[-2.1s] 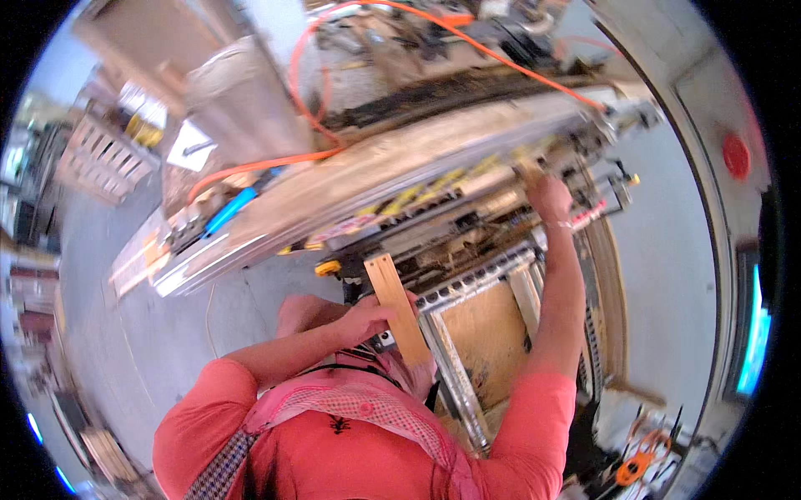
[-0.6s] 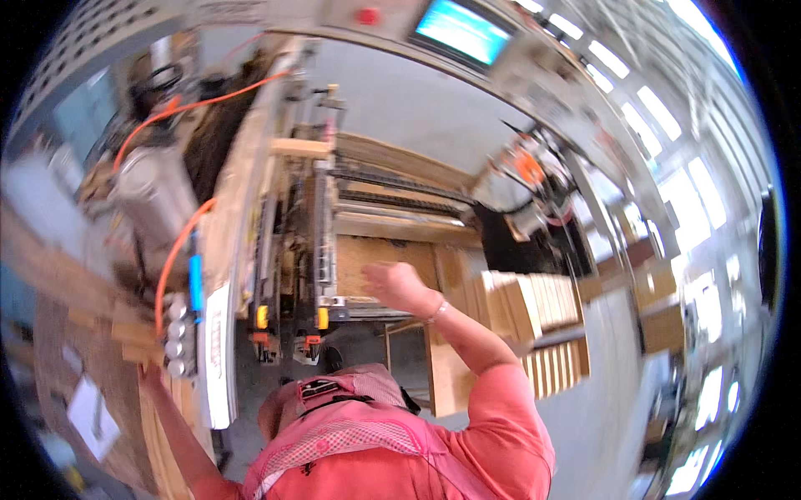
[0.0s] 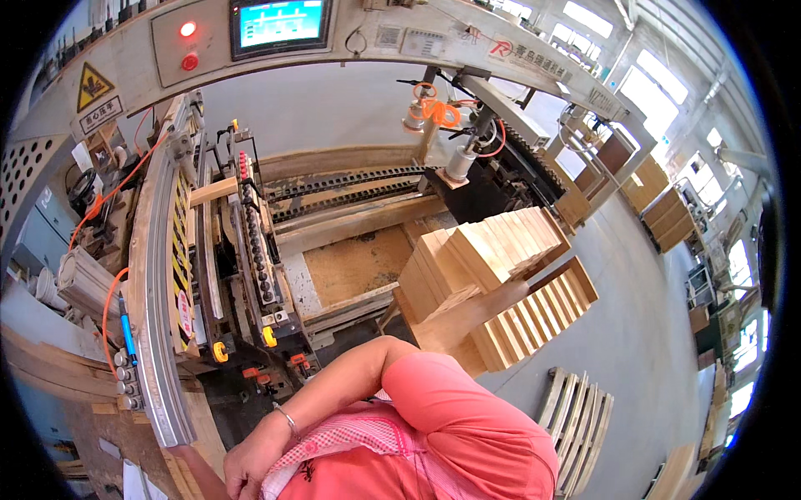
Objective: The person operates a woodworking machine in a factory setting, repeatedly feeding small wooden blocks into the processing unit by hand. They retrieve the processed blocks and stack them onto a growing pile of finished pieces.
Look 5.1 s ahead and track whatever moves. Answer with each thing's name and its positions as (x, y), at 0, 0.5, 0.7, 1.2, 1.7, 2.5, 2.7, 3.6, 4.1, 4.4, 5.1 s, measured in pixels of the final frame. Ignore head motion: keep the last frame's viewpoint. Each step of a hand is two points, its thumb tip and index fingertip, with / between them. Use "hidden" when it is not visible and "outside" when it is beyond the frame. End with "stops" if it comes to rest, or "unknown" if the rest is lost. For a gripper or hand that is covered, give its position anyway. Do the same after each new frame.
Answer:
left hand: (177, 429)/(163, 429) (282, 402)/(262, 391) (314, 375)/(299, 360) (335, 357)/(330, 339) (362, 380)/(366, 361) (546, 393)/(547, 389) (566, 362)/(568, 360) (601, 180)/(591, 167) (592, 118)/(580, 106) (566, 92)/(556, 82) (551, 93)/(541, 83)
right hand: outside outside outside (252, 481)/(237, 473) (394, 394)/(378, 381) (599, 390)/(594, 383) (604, 377)/(599, 370) (637, 303)/(634, 301) (629, 274)/(626, 273) (620, 250)/(615, 249) (597, 212)/(593, 213)

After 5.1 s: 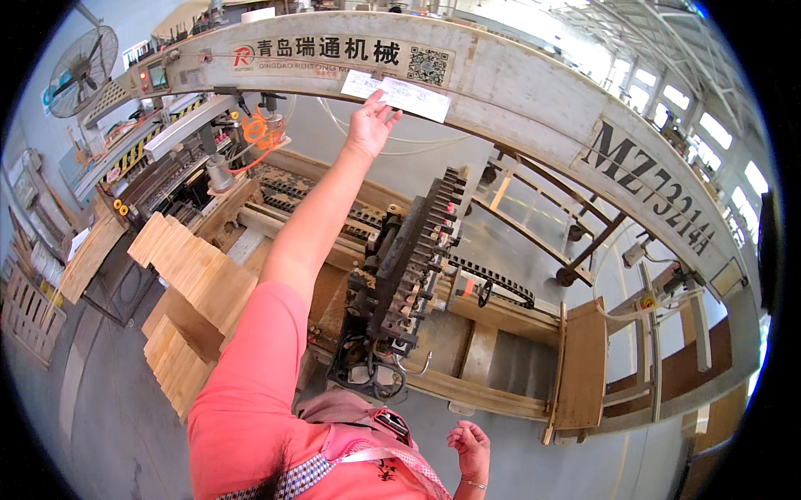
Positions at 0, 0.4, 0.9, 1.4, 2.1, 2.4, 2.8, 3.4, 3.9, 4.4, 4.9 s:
left hand: (382, 103)/(384, 91) (385, 104)/(384, 91) (389, 105)/(384, 92) (395, 107)/(387, 92) (399, 109)/(393, 93) stops
right hand: (467, 428)/(461, 423) (479, 414)/(474, 410) (485, 409)/(480, 405) (484, 409)/(478, 405) (471, 414)/(465, 409) (466, 416)/(460, 411) (461, 419)/(455, 414) stops

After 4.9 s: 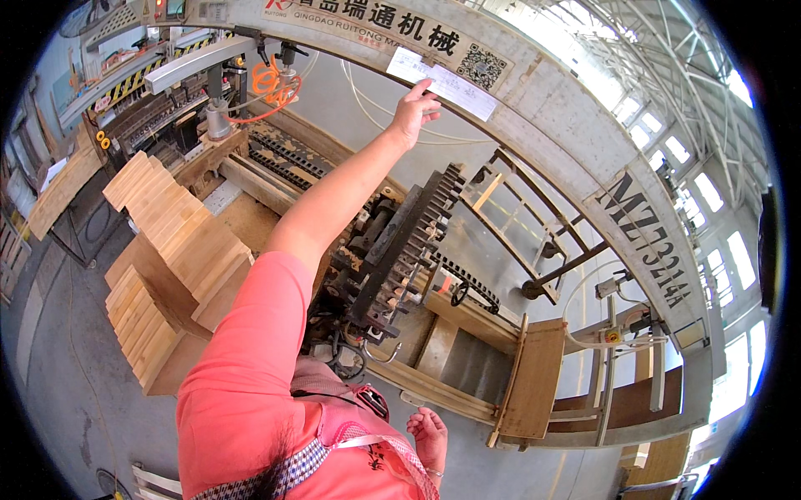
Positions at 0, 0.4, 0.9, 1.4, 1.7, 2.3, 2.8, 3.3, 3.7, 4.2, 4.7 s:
short wooden block: hidden hidden hidden hidden hidden (122, 176) (122, 176) (122, 176) (119, 181) (145, 189) (142, 200)
left hand: (436, 103)/(430, 81) (435, 103)/(429, 81) (408, 141)/(404, 117) (318, 325)/(317, 302) (253, 394)/(249, 372) (132, 446)/(124, 431) (65, 366)/(62, 353) (60, 315)/(63, 305) (51, 249)/(55, 242) (73, 201)/(79, 197) (98, 164)/(104, 161)
right hand: (428, 415)/(421, 410) (429, 415)/(422, 409) (424, 406)/(417, 402) (383, 389)/(374, 386) (319, 395)/(312, 391) (142, 415)/(138, 407) (91, 259)/(95, 253) (122, 180)/(130, 173) (124, 161)/(130, 158) (142, 190)/(152, 190) (140, 197)/(141, 207)

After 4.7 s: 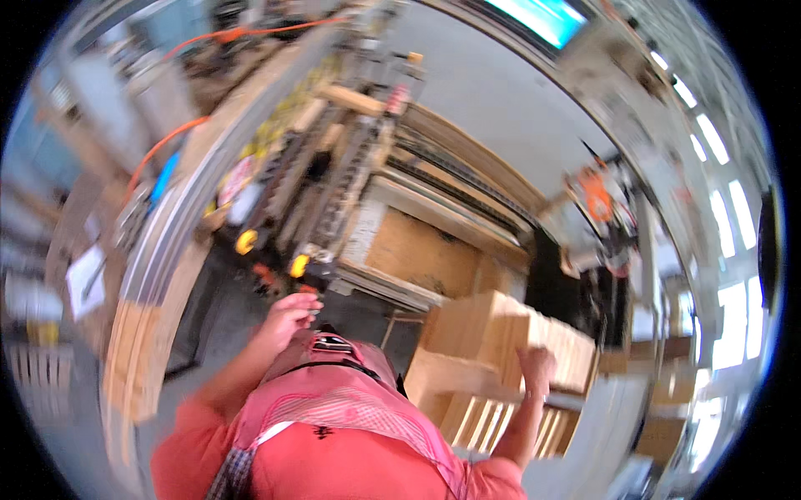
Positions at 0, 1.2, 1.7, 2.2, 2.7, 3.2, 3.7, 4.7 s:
short wooden block: (352, 100) (339, 98) (384, 126) (329, 181) (302, 219) (324, 227) (319, 223) (318, 222)
short wooden block: (516, 350) hidden (401, 132) (350, 188) (353, 129) (340, 106) (337, 103) (331, 103)
left hand: (306, 312)/(314, 298) (315, 242)/(316, 230) (335, 223)/(336, 212) (351, 194)/(343, 181) (319, 210)/(319, 211) (334, 236)/(328, 217) (327, 228)/(332, 227) (327, 227)/(331, 227)
right hand: (518, 350)/(532, 360) (349, 116)/(355, 104) (396, 155)/(379, 143) (353, 219)/(344, 201) (363, 154)/(375, 141) (348, 120)/(357, 109) (344, 114)/(352, 109) (336, 115)/(348, 108)

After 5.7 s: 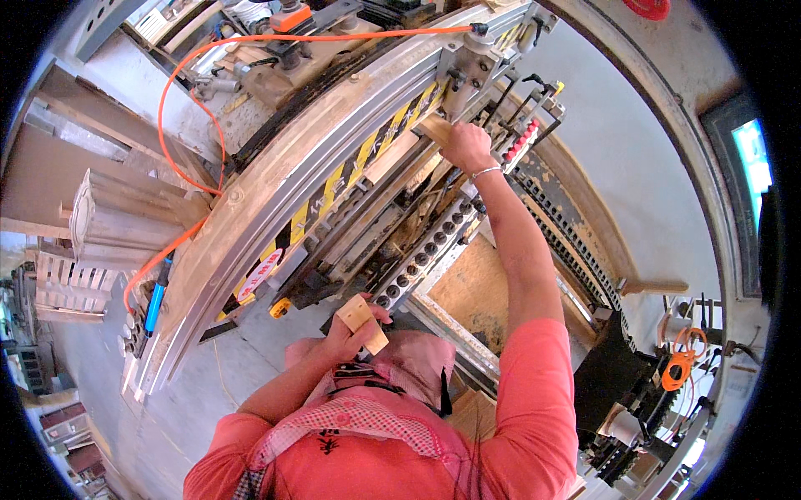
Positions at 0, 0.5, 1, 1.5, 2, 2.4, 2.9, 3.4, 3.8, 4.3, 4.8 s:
short wooden block: (363, 325) (340, 327) (353, 312) (381, 315) (386, 309) (369, 312) (368, 315) (366, 315) stops
left hand: (373, 324)/(382, 314) (327, 306)/(359, 306) (365, 318)/(368, 306) (390, 320)/(386, 322) (389, 321)/(381, 323) (379, 321)/(379, 315) (379, 321)/(375, 314) (375, 321)/(379, 315) (373, 319)/(378, 314) stops
right hand: (450, 146)/(456, 142) (444, 150)/(457, 138) (447, 148)/(462, 133) (457, 145)/(472, 129) (454, 143)/(469, 131) (447, 146)/(464, 134) (446, 146)/(458, 137) (447, 147)/(461, 134) (446, 148)/(460, 136) (443, 155)/(454, 141) (442, 150)/(452, 144)

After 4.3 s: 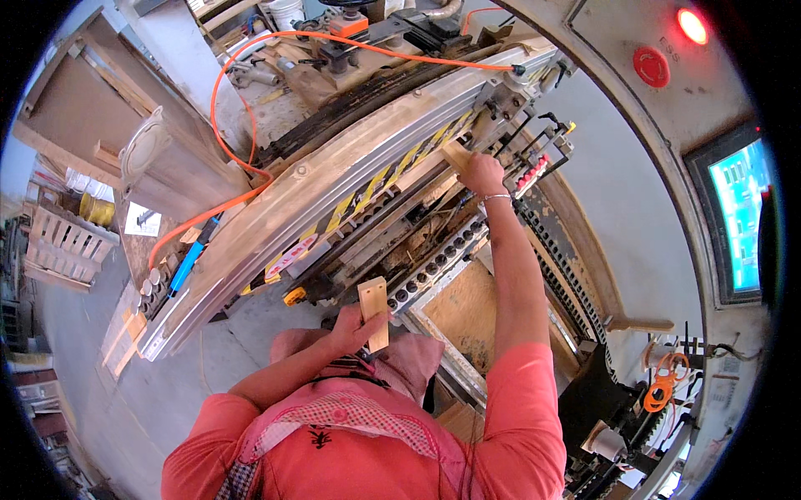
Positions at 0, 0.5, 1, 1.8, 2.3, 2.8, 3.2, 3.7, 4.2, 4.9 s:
short wooden block: (374, 312) (372, 314) (372, 315) (372, 315) (374, 318) (271, 342) (197, 250) (222, 222) (228, 218) hidden
short wooden block: (457, 157) (456, 156) (457, 156) (457, 157) (457, 157) (466, 159) (467, 190) stops
left hand: (382, 317)/(387, 315) (380, 318)/(386, 318) (380, 318)/(386, 318) (381, 319)/(386, 316) (380, 324)/(387, 311) (266, 343)/(271, 335) (196, 251)/(199, 247) (217, 224)/(216, 214) (222, 220)/(219, 211) (210, 238)/(208, 230)
right hand: (462, 176)/(473, 165) (462, 172)/(471, 167) (461, 169)/(468, 166) (462, 169)/(466, 168) (460, 169)/(474, 164) (465, 165)/(481, 152) (455, 258)/(465, 244) (438, 362)/(442, 356) (410, 392)/(417, 389) (437, 448)/(444, 447)

